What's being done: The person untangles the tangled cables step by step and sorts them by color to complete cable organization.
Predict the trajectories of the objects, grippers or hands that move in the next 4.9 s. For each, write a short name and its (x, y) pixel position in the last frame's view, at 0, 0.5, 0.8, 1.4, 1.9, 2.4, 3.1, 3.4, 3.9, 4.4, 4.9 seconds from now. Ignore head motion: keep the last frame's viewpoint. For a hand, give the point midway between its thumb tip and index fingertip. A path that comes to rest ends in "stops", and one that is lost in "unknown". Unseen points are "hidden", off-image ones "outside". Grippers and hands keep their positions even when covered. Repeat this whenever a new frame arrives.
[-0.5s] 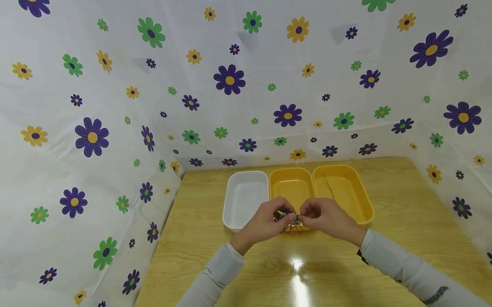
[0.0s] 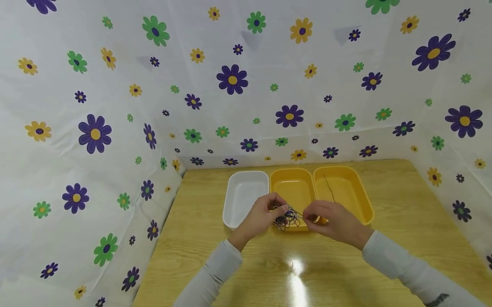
tangled bundle of colored wires: (287, 218) (292, 216) (293, 218) (290, 223) (290, 220) (293, 220) (286, 217) (287, 219) (294, 219) (300, 223) (299, 223)
left hand: (280, 205) (284, 204) (287, 208) (281, 209) (281, 206) (285, 209) (279, 207) (279, 207) (283, 211) (286, 217) (283, 216)
right hand: (294, 216) (294, 210) (290, 211) (292, 213) (293, 206) (292, 212) (296, 203) (293, 210) (291, 204) (294, 214) (291, 214)

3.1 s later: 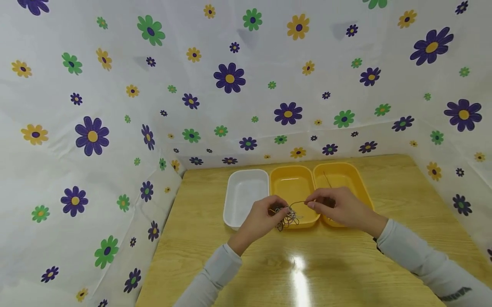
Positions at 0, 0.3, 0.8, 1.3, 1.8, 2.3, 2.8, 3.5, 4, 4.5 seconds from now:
tangled bundle of colored wires: (286, 216) (287, 217) (294, 217) (300, 221) (299, 221) (304, 230) (307, 228) (295, 220) (294, 222) (291, 220)
left hand: (279, 206) (279, 205) (283, 210) (286, 215) (283, 214) (292, 223) (291, 220) (282, 213) (282, 215) (279, 211)
right hand: (296, 201) (293, 208) (291, 202) (294, 213) (291, 212) (299, 224) (301, 218) (297, 206) (293, 208) (306, 199)

